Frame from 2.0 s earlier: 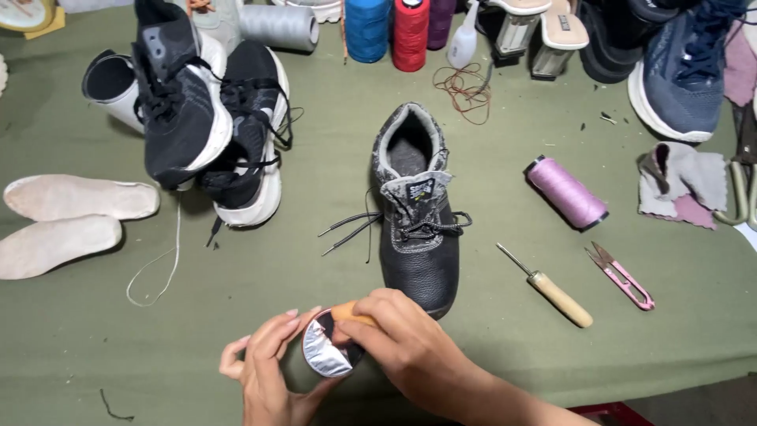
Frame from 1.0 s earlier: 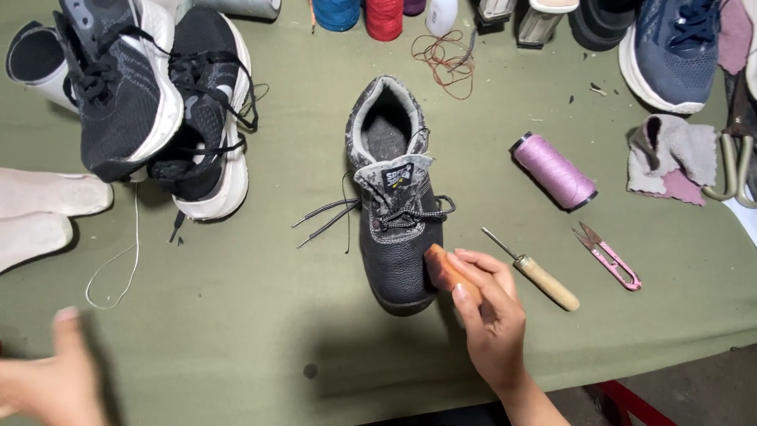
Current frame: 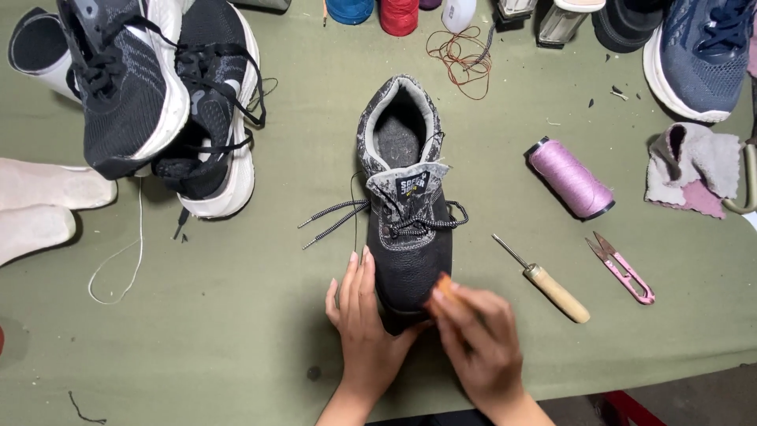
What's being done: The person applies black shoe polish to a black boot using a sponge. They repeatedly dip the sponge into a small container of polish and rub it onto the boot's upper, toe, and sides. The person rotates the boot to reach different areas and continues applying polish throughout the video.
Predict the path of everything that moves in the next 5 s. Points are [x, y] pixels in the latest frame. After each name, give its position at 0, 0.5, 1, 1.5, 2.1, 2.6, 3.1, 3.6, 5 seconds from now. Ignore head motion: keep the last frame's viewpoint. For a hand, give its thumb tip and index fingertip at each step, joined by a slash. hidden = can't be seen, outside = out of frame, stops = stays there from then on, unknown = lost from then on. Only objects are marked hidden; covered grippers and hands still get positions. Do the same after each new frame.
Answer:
black leather boot: [405, 204] [406, 199] [406, 200] [407, 201] [409, 203] [408, 201] [409, 200] [415, 189] [415, 189]
orange sponge: [446, 296] [450, 273] [444, 258] [435, 261] [421, 306] [506, 191] [478, 252] [503, 260] hidden
left hand: [433, 313]/[369, 261] [437, 314]/[369, 258] [435, 315]/[372, 260] [431, 312]/[371, 263] [416, 316]/[371, 261] [434, 310]/[371, 260] [437, 314]/[370, 258] [457, 338]/[381, 270] outside
right hand: [440, 312]/[439, 294] [450, 295]/[447, 269] [447, 278]/[442, 252] [436, 285]/[433, 262] [424, 328]/[414, 312] [523, 184]/[505, 128] [490, 248]/[457, 196] [506, 247]/[463, 221] [383, 251]/[385, 248]

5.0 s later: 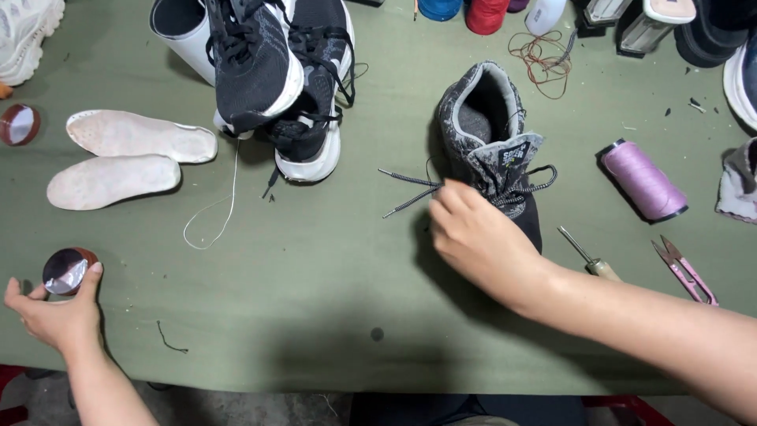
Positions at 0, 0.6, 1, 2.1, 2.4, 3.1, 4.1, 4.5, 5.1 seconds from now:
orange sponge: hidden [482, 286] [492, 288] [456, 304] [467, 297] [461, 295] [524, 282] [588, 283] [539, 250]
round shoe polish tin with foil: [69, 271] [369, 280] [445, 317] [427, 320] [429, 322] [419, 313] hidden hidden hidden
left hand: [95, 267]/[12, 282] [382, 305]/[320, 264] [464, 354]/[417, 275] [442, 351]/[391, 302] [446, 354]/[394, 300] [438, 341]/[382, 293] [50, 247]/[37, 261] unknown
right hand: [453, 229]/[453, 228] [487, 312]/[485, 277] [502, 317]/[480, 297] [471, 346]/[452, 316] [482, 336]/[457, 313] [479, 339]/[449, 307] [554, 275]/[517, 260] [621, 284]/[593, 258] [539, 263]/[547, 241]

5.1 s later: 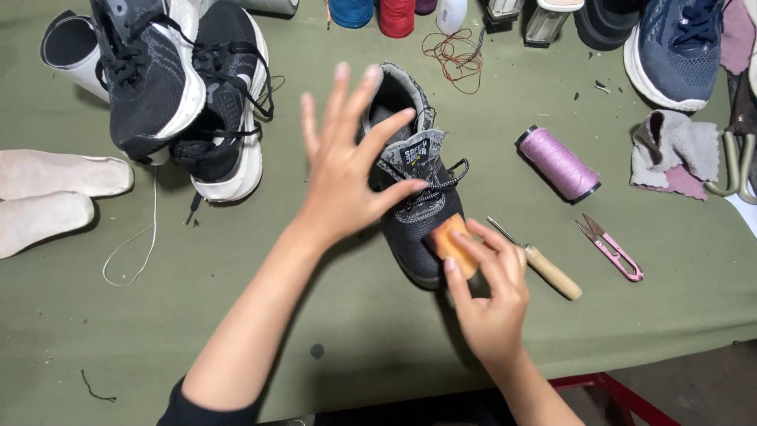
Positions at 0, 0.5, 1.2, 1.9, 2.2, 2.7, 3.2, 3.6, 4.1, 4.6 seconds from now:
black leather boot: [414, 185] [398, 182] [381, 190] [374, 187] stops
orange sponge: [454, 246] [521, 244] [471, 224] [439, 199] [437, 198] [440, 198] [424, 202] [416, 202] [434, 197] [419, 188]
left hand: [425, 185]/[404, 123] [451, 131]/[419, 133] [392, 115]/[345, 137] [398, 143]/[337, 130] [399, 145]/[335, 131] [399, 146]/[336, 132] [398, 144]/[337, 133] [398, 144]/[355, 144] [399, 146]/[340, 136] [398, 145]/[337, 133]
right hand: [456, 259]/[460, 236] [529, 268]/[534, 244] [472, 241]/[475, 219] [432, 215]/[428, 196] [427, 219]/[415, 192] [427, 220]/[424, 190] [424, 221]/[417, 197] [421, 222]/[410, 198] [432, 216]/[423, 193] [416, 206]/[408, 186]

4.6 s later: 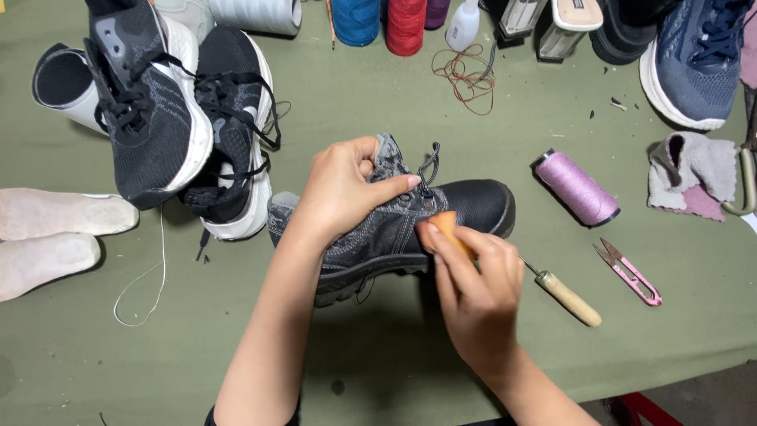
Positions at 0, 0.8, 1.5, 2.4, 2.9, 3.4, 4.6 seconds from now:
orange sponge: [441, 232] [447, 234] [429, 245] [440, 235] [440, 224] [424, 217] [418, 236]
left hand: [415, 182]/[354, 174] [415, 181]/[354, 174] [415, 181]/[354, 175] [419, 184]/[362, 182] [414, 184]/[369, 180] [417, 182]/[355, 176] [414, 175]/[352, 170]
right hand: [438, 250]/[431, 232] [441, 256]/[431, 237] [432, 256]/[419, 240] [437, 248]/[428, 234] [437, 239]/[427, 226] [425, 234]/[415, 222] [419, 259]/[410, 245]

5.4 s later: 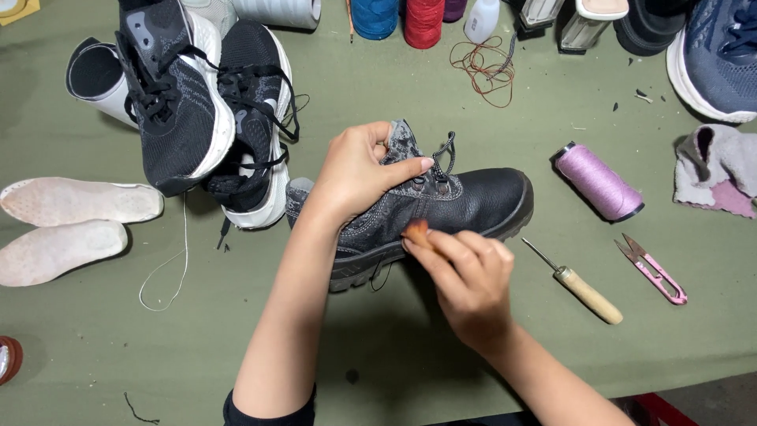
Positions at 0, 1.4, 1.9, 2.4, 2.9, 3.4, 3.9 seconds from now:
orange sponge: [418, 233] [436, 237] [425, 235] [422, 236] [461, 210] [443, 190] [430, 193]
left hand: [431, 163]/[371, 158] [430, 164]/[370, 158] [417, 167]/[402, 162] [420, 168]/[403, 165] [432, 165]/[373, 158] [421, 169]/[403, 168] [422, 166]/[404, 167]
right hand: [433, 251]/[414, 238] [445, 253]/[427, 241] [438, 257]/[419, 243] [426, 253]/[418, 245] [470, 231]/[456, 218] [447, 207]/[434, 202] [435, 214]/[422, 207]

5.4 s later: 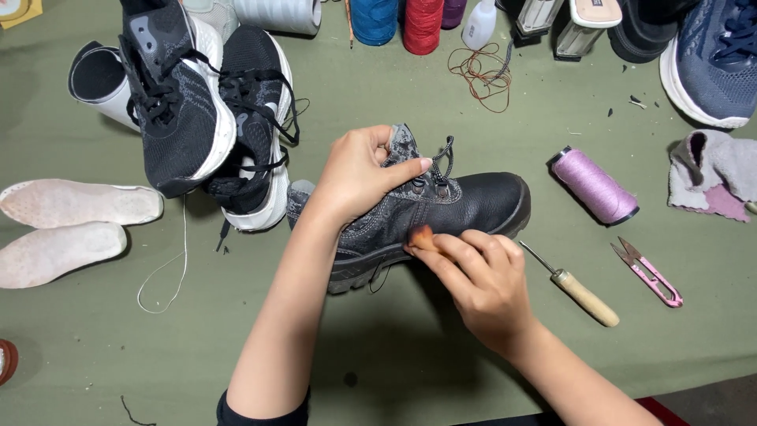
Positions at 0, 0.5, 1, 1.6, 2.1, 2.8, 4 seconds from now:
orange sponge: [422, 239] [514, 203] [471, 230] [478, 216] [495, 205] [444, 207] [494, 229]
left hand: [417, 168]/[401, 167] [430, 166]/[376, 166] [432, 176]/[388, 183] [422, 176]/[396, 177] [419, 170]/[400, 169] [427, 162]/[377, 162] [422, 156]/[387, 163]
right hand: [431, 257]/[420, 250] [521, 225]/[503, 213] [483, 246]/[468, 233] [480, 234]/[471, 221] [500, 223]/[491, 209] [437, 216]/[430, 202] [494, 250]/[476, 236]

